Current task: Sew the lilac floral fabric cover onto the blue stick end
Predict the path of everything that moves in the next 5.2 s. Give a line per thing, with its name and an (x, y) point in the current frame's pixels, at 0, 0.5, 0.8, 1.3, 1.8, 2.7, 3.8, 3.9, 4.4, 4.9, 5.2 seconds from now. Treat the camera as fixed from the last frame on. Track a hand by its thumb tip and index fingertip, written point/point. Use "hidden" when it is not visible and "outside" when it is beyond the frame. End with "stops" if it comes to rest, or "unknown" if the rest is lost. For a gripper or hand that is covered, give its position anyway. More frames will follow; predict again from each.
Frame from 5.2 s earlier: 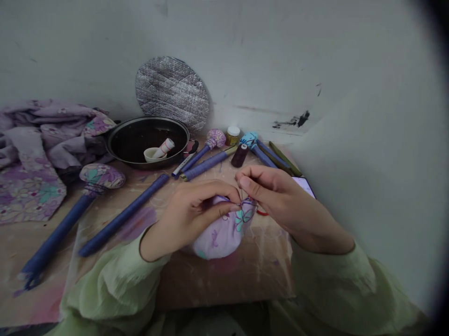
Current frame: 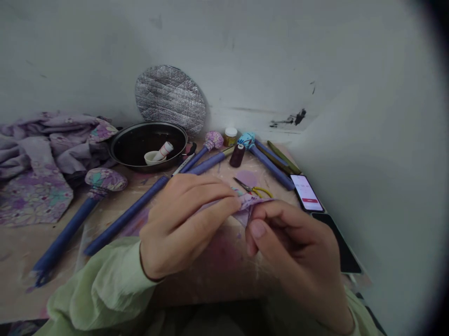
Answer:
small lilac floral fabric cover: (244, 205) (241, 205) (241, 204) (238, 209) (236, 212) (237, 210) (241, 209) (241, 209) (246, 211) (249, 209) (250, 209)
sewing needle with dark thread: (249, 215) (250, 218) (252, 215) (247, 214) (254, 215) (259, 219) (247, 220) (247, 221) (248, 224) (249, 227) (255, 218)
left hand: (228, 207)/(244, 209) (233, 208)/(247, 208) (231, 205)/(245, 204) (231, 201)/(234, 201) (225, 196)/(229, 195) (230, 204)/(236, 201) (232, 208)/(238, 208) (235, 212)/(240, 209) (239, 224)/(251, 226) (234, 228)/(250, 233) (231, 228)/(250, 231)
right hand: (247, 219)/(250, 238) (252, 224)/(253, 236) (252, 225)/(250, 236) (246, 225)/(239, 245) (252, 226)/(247, 249) (254, 236)/(257, 252) (251, 238)/(254, 254) (251, 238)/(254, 254) (252, 240)/(253, 255) (254, 237)/(252, 252) (250, 229)/(249, 242)

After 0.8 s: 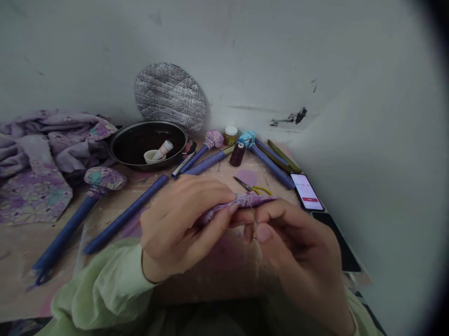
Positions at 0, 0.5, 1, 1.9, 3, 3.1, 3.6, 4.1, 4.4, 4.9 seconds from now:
small lilac floral fabric cover: (242, 203) (239, 208) (237, 211) (237, 209) (242, 208) (242, 208) (247, 210) stops
sewing needle with dark thread: (253, 214) (248, 213) (254, 214) (260, 218) (247, 220) (248, 220) (248, 223) (249, 226) (256, 217) (266, 204)
left hand: (232, 204)/(246, 203) (232, 199)/(234, 200) (226, 195)/(229, 194) (231, 203)/(236, 200) (233, 207)/(239, 207) (236, 211)/(240, 208) (239, 224)/(251, 225) (234, 228)/(250, 233) (231, 227)/(251, 231) (235, 216)/(253, 217)
right hand: (252, 224)/(251, 236) (247, 224)/(239, 244) (253, 225)/(247, 248) (254, 235)/(258, 252) (251, 237)/(254, 254) (251, 237)/(254, 254) (253, 239)/(253, 254) (255, 237)/(253, 251) (250, 228)/(250, 241) (246, 227)/(244, 233)

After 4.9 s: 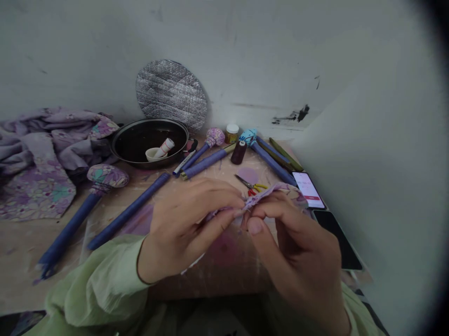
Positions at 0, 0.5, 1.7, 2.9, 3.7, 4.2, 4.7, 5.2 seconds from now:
small lilac floral fabric cover: (250, 203) (258, 217) (253, 233) (237, 226) (211, 248) (242, 229) (222, 237) (223, 200)
sewing needle with dark thread: (268, 200) (277, 188) (266, 176) (307, 180) (309, 220) (311, 249) (276, 218) (253, 196)
left hand: (237, 212)/(255, 213) (237, 206)/(244, 207) (238, 220)/(244, 223) (256, 185)/(254, 187) (248, 181)/(213, 192) (252, 214)/(267, 177) (233, 186)/(236, 182) (234, 183)/(239, 178)
right hand: (248, 223)/(246, 229) (276, 189)/(269, 189) (270, 153)/(274, 167) (306, 170)/(300, 187) unknown

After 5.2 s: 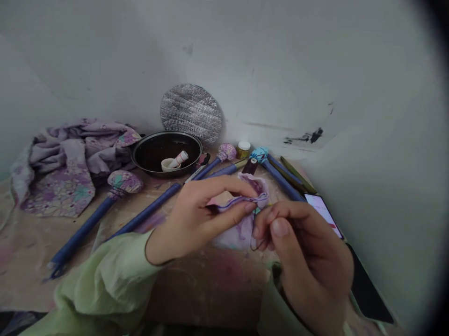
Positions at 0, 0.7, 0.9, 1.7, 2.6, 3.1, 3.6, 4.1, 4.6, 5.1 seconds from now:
small lilac floral fabric cover: (240, 224) (243, 220) (245, 214) (251, 208) (254, 207) (256, 209) (254, 206) (252, 208) (242, 216) (243, 220)
sewing needle with dark thread: (271, 224) (252, 226) (253, 219) (253, 221) hidden hidden hidden hidden hidden hidden
left hand: (252, 208)/(257, 204) (243, 216)/(250, 207) (247, 214)/(252, 208) (242, 222)/(250, 217) (253, 226)/(275, 210) (241, 228)/(253, 215) unknown
right hand: (270, 220)/(263, 231) (252, 224)/(249, 232) (249, 222)/(246, 226) (249, 223)/(248, 233) (251, 228)/(245, 232) (248, 228)/(243, 232) (244, 223)/(246, 230) (248, 225)/(249, 239) (246, 218)/(245, 235) (259, 210)/(256, 219)

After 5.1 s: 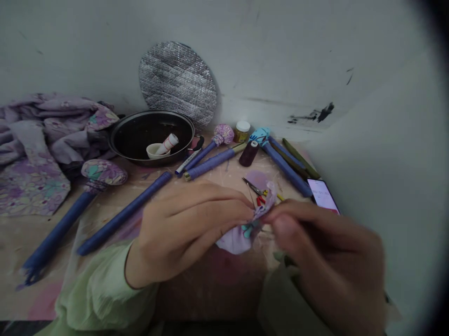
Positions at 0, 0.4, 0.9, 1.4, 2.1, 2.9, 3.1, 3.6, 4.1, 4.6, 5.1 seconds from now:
small lilac floral fabric cover: (246, 230) (246, 248) (231, 260) (224, 254) (243, 287) (224, 244) (217, 254) (219, 247) (232, 245) (243, 241) (256, 237)
sewing needle with dark thread: hidden (273, 214) (262, 207) (275, 194) (290, 180) (277, 183) (274, 184) (267, 186) (293, 184) hidden hidden
blue stick with large lilac floral head: (74, 213) (74, 213) (74, 213) (74, 213) (74, 213) (74, 213) (74, 213) (74, 213) outside hidden hidden
left hand: (236, 225)/(257, 223) (245, 234)/(264, 236) (248, 239)/(258, 238) (246, 231)/(249, 228) (256, 276)/(261, 278) (246, 204)/(243, 202) (242, 216)/(239, 212) (109, 182)/(112, 177) (78, 194)/(76, 192) (107, 194)/(129, 203) unknown
right hand: (269, 213)/(266, 230) (268, 210)/(261, 212) (256, 216)/(257, 225) (249, 198)/(253, 207) (298, 164)/(298, 173) (260, 177)/(256, 181) (246, 183)/(244, 183) (252, 181)/(250, 183) (279, 176)/(273, 179) (300, 176)/(290, 177) (299, 176)/(293, 179)

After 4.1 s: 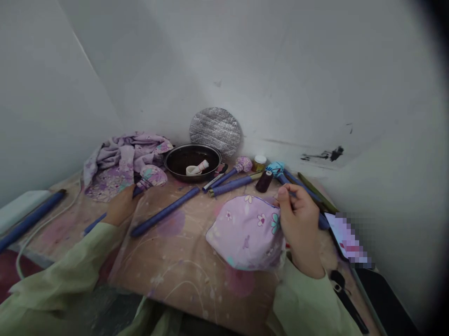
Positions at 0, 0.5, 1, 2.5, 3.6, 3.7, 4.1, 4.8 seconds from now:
small lilac floral fabric cover: (246, 233) (254, 232) (264, 230) (255, 232) stops
blue stick with large lilac floral head: (125, 200) (180, 215) (220, 208) (224, 198) (229, 200) stops
left hand: (148, 189)/(145, 188) (189, 179)/(200, 183) (215, 170)/(237, 213) (237, 186)/(235, 200) (242, 186)/(240, 203) stops
right hand: (279, 186)/(277, 191) (292, 187)/(289, 190) (292, 187)/(292, 192) (275, 187)/(279, 195) (274, 188)/(275, 193) stops

